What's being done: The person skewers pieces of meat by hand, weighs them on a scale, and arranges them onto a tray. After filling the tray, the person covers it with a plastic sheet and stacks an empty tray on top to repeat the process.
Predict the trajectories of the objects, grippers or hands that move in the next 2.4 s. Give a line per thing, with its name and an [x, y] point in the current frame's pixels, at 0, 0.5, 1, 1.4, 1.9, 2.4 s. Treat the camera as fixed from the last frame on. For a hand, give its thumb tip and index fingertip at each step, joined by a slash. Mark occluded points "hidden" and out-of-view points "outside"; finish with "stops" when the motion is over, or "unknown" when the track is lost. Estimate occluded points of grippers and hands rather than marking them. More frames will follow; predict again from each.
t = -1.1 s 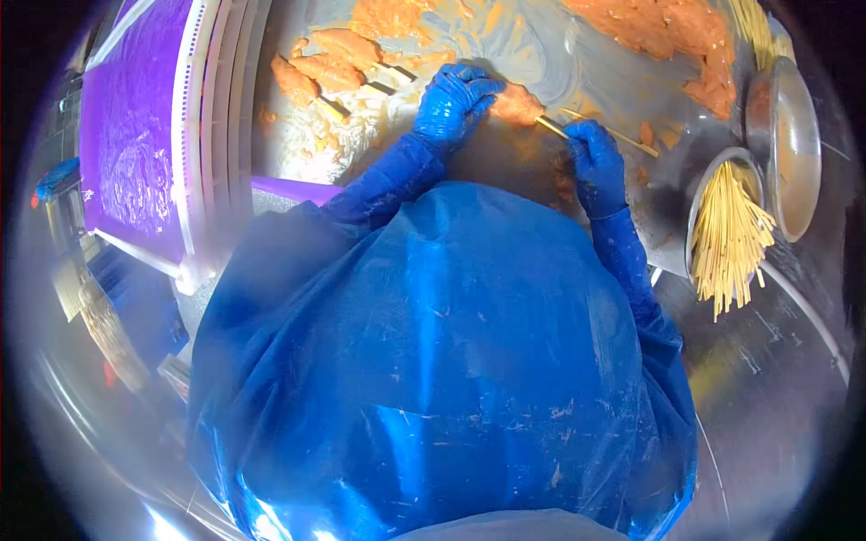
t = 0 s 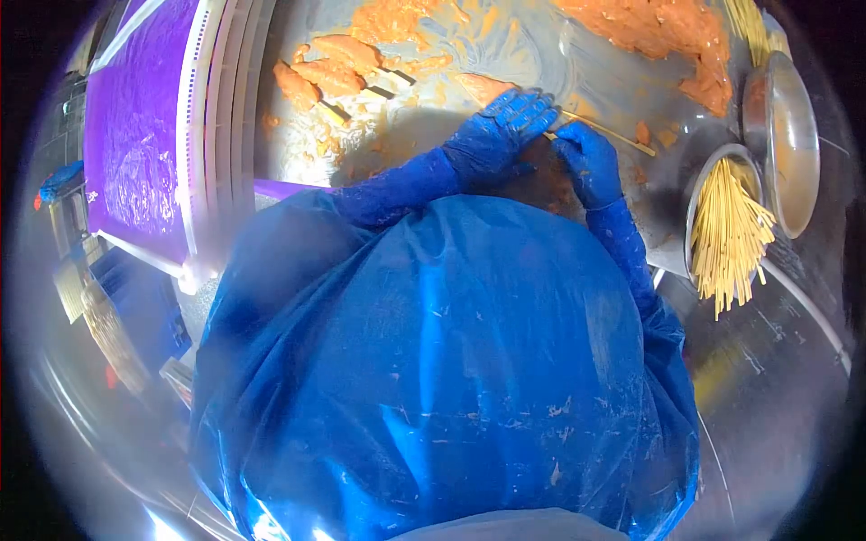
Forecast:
marinated meat on a bamboo skewer: [495, 95] [410, 66] [342, 46] stops
bamboo skewer: [609, 133] [609, 133] [600, 129] [593, 157] [634, 164] [592, 162]
piece of orange marinated meat: hidden hidden [650, 42] [650, 42] [650, 94] [574, 118]
left hand: [532, 144]/[558, 113] [510, 132]/[502, 69] [604, 51]/[625, 35] [599, 94]/[622, 91] [602, 91]/[625, 91] [518, 114]/[534, 100]
right hand: [558, 142]/[559, 138] [498, 119]/[493, 115] [616, 136]/[624, 123] [624, 168]/[631, 161] [638, 208]/[640, 202] [632, 180]/[633, 179]

